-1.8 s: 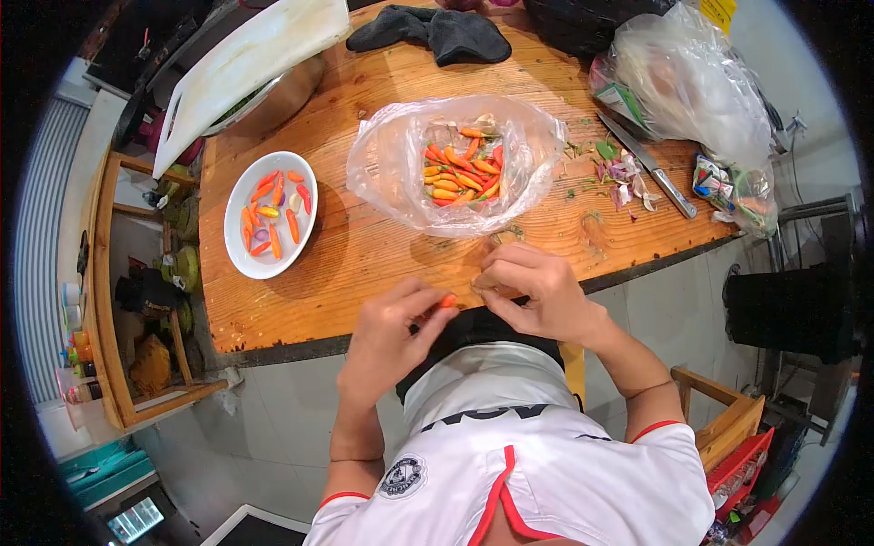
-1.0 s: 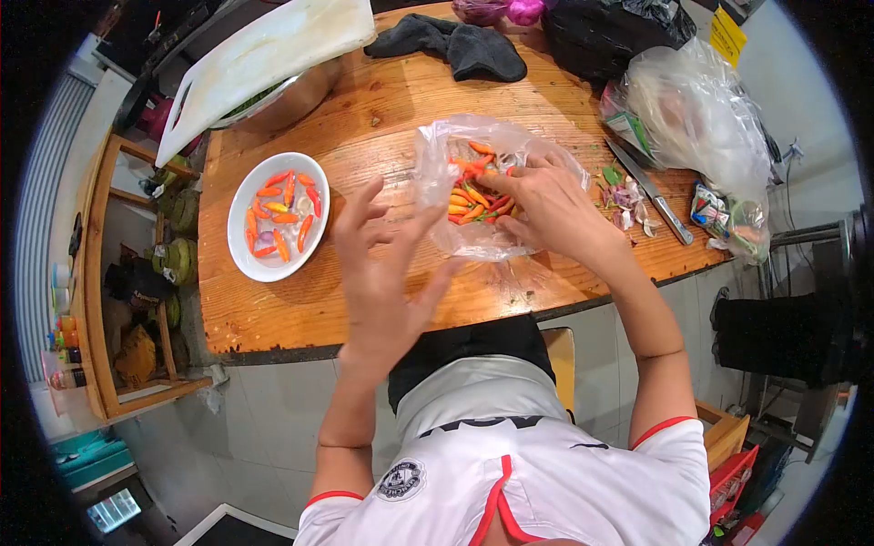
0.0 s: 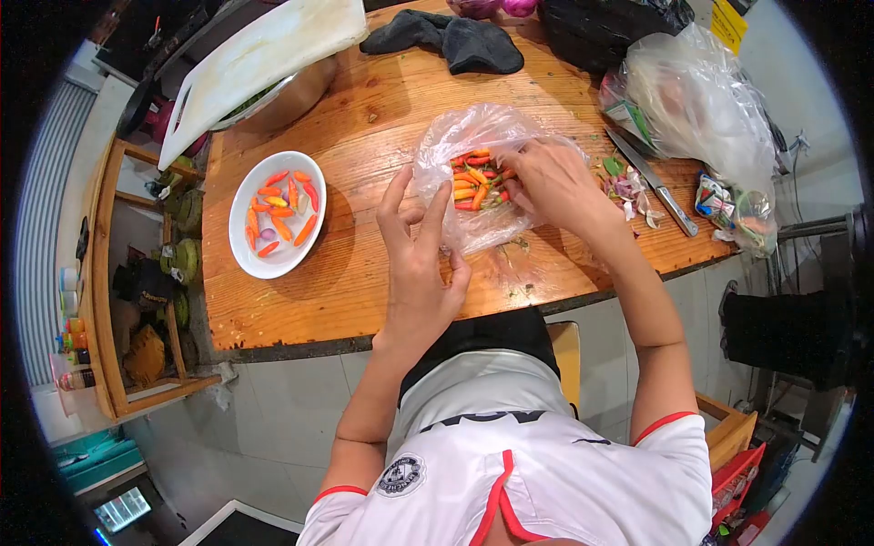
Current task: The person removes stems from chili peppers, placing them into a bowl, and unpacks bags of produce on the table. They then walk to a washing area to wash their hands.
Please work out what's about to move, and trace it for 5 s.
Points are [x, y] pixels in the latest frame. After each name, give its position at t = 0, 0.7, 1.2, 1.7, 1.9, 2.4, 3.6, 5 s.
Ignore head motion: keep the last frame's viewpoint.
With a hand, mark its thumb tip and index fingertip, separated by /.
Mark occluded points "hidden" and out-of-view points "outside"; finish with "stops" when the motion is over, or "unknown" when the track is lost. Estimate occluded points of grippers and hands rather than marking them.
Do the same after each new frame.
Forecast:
orange chili pepper: hidden hidden [532, 159] [497, 278] [498, 290] hidden hidden hidden
red chili pepper: hidden hidden hidden hidden hidden hidden [505, 197] [498, 360]
left hand: [450, 253]/[454, 182] [452, 254]/[453, 182] [456, 250]/[443, 195] [501, 290]/[499, 265] [504, 297]/[505, 275] [481, 297]/[484, 287] [443, 306]/[431, 276] [500, 377]/[503, 358]
right hand: [509, 181]/[507, 161] [495, 210]/[489, 195] [532, 177]/[542, 163] [524, 282]/[522, 265] [526, 296]/[526, 287] [522, 298]/[531, 291] [524, 202]/[529, 195] [520, 366]/[522, 354]

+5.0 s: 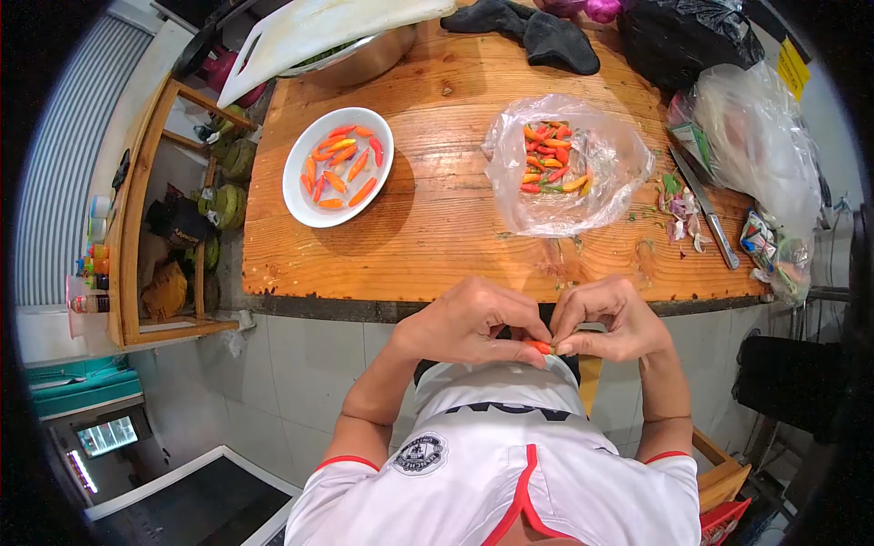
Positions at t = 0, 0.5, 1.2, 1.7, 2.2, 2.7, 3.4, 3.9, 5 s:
small clear bag of chili peppers: [565, 164] [565, 164] [565, 164] [591, 117] [599, 118] [634, 91] [576, 181] [584, 244] [592, 143]
red chili pepper: [539, 347] [508, 249] hidden hidden hidden hidden hidden hidden hidden
left hand: [539, 365]/[545, 346] [510, 253]/[502, 245] [490, 206]/[460, 154] [587, 73]/[583, 73] [649, 151]/[565, 38] [712, 151]/outside [558, 196]/[588, 181] [568, 224]/[577, 215] [614, 158]/[605, 117]
right hand: [560, 357]/[564, 346] [563, 270]/[576, 266] [632, 221]/[632, 163] [671, 113]/[681, 95] [691, 91]/[666, 39] [648, 94]/[636, 46] [763, 120]/[795, 70] [640, 276]/[628, 256] [651, 178]/[651, 170]

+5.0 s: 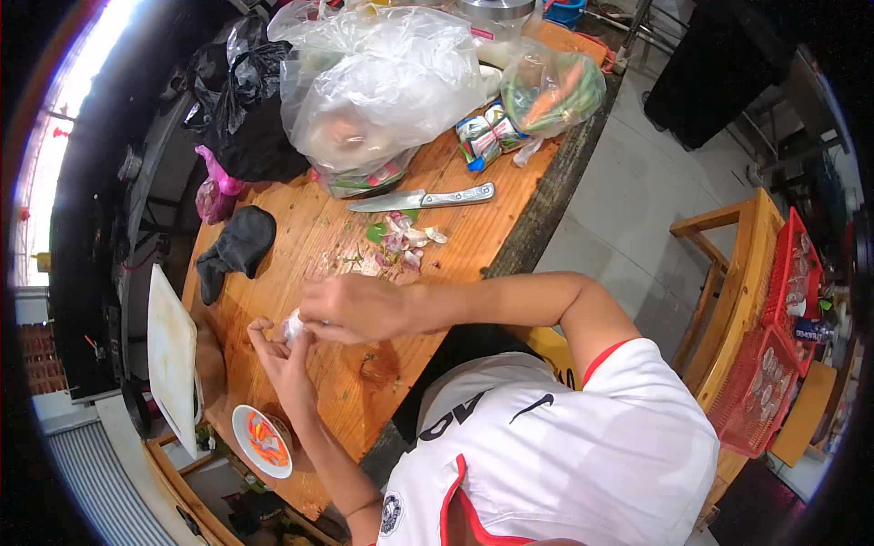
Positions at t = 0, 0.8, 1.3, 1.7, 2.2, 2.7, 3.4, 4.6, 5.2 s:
small clear bag of chili peppers: [294, 328] [293, 268] [302, 262] [305, 268] [330, 241] [356, 27] [365, 60] [422, 89] [422, 89]
large clear plastic grocery bag: [380, 89] [380, 89] [380, 89] [380, 89] [380, 89] [408, 86] [372, 111] stops
long clear plastic produce bag: hidden hidden hidden hidden hidden hidden [301, 36] [301, 36] [321, 25]
left hand: [303, 329]/[275, 317] [316, 327]/[272, 285] [323, 325]/[265, 290] [330, 318]/[290, 289] [326, 292]/[278, 241] [315, 137]/[314, 114] [304, 207]/[297, 193] [232, 175]/[243, 144] [233, 183]/[240, 157]
right hand: [312, 332]/[311, 320] [328, 297]/[319, 276] [330, 302]/[316, 270] [341, 291]/[324, 279] [336, 256]/[323, 241] [359, 6]/[353, 1] [361, 19]/[355, 20] [342, 88]/[338, 93] [325, 3]/[342, 5]

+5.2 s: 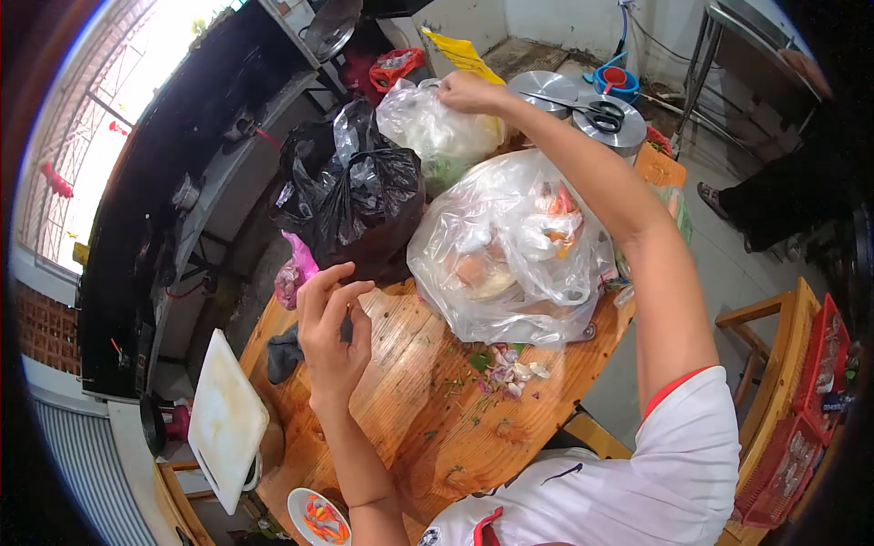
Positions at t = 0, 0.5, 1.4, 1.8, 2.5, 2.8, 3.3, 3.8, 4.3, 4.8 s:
long clear plastic produce bag: [434, 126] [429, 126] [415, 114] [420, 126] [421, 83] [445, 57] [530, 4] [513, 7] [361, 248] [410, 322]
bunch of spring onions: [440, 173] [440, 173] hidden hidden [438, 74] [462, 54] [549, 8] [546, 33] [427, 185] [476, 254]
left hand: [353, 309]/[366, 287] [372, 303]/[390, 286] [434, 161]/[441, 139] [428, 183]/[427, 160] [416, 192]/[408, 184] [417, 190]/[404, 171] [419, 180]/[395, 132] [350, 154]/[399, 152] [405, 190]/[449, 161] [411, 232]/[447, 195]
right hand: [431, 95]/[446, 99] [459, 123]/[459, 137] [436, 179]/[435, 165] [428, 151]/[438, 155] [444, 22]/[439, 43] outside/[478, 4] unknown

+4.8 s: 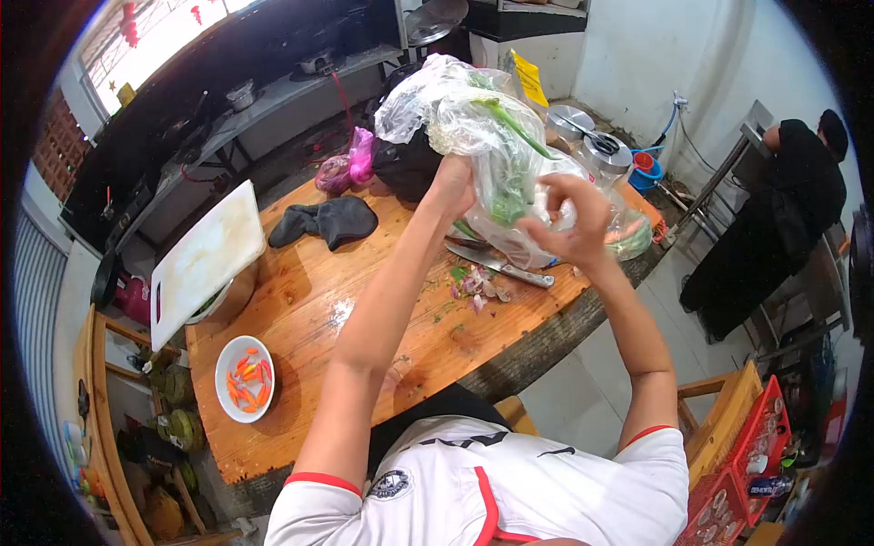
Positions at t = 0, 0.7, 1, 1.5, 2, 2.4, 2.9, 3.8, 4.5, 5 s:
long clear plastic produce bag: [471, 136] [365, 223] [335, 246] [338, 245] [323, 235] [288, 182] [304, 184] [319, 195] [322, 177] [285, 155]
bunch of spring onions: [498, 164] [376, 262] [346, 280] [324, 277] [317, 250] [283, 212] [278, 215] [293, 228] [315, 228] [345, 198]
left hand: [475, 123]/[498, 121] [360, 214]/[376, 207] [331, 235]/[352, 231] [301, 259]/[315, 244] [295, 244]/[312, 221] [245, 202]/[258, 184] [240, 157]/[243, 154] [270, 151]/[279, 155] [250, 111]/[269, 108] [184, 121]/[208, 105]
right hand: [524, 210]/[542, 189] [373, 189]/[384, 167] [336, 209]/[346, 187] [415, 187]/[427, 177] [391, 245]/[392, 240] [319, 175]/[339, 159] [369, 185]/[367, 180] [347, 193]/[381, 126] [329, 159]/[368, 102] [400, 150]/[400, 133]

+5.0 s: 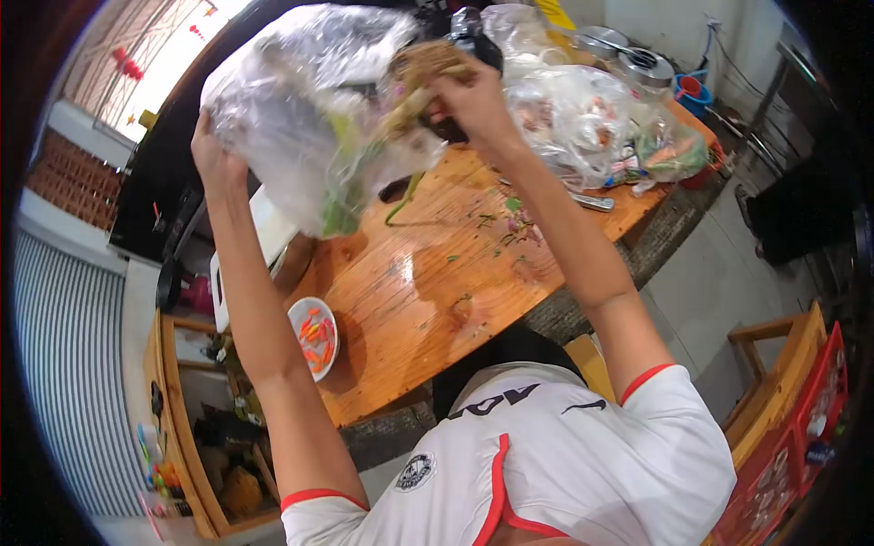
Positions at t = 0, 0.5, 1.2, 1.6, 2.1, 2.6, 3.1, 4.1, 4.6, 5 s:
long clear plastic produce bag: [314, 116] [347, 120] [371, 123] [330, 131] [402, 154] [353, 116] [316, 189] [241, 310] [297, 305] [360, 314]
bunch of spring onions: [376, 136] [413, 125] [467, 140] [503, 149] [510, 132] [522, 120] [492, 152] [411, 137] [394, 134] [431, 89]
left hand: [205, 111]/[226, 92] [222, 82]/[235, 84] [224, 67]/[235, 63] [172, 79]/[177, 87] [347, 191]/[311, 93] [247, 127]/[241, 101] [235, 159]/[229, 148] [164, 300]/[174, 284] [276, 303]/[305, 222] [324, 304]/[388, 250]
right hand: [421, 80]/[418, 65] [477, 52]/[465, 50] [566, 126]/[552, 121] [596, 147]/[588, 142] [601, 122]/[590, 122] [611, 132]/[599, 128] [547, 181]/[558, 168] [429, 156]/[420, 123] [418, 205]/[378, 183] [435, 178]/[406, 144]

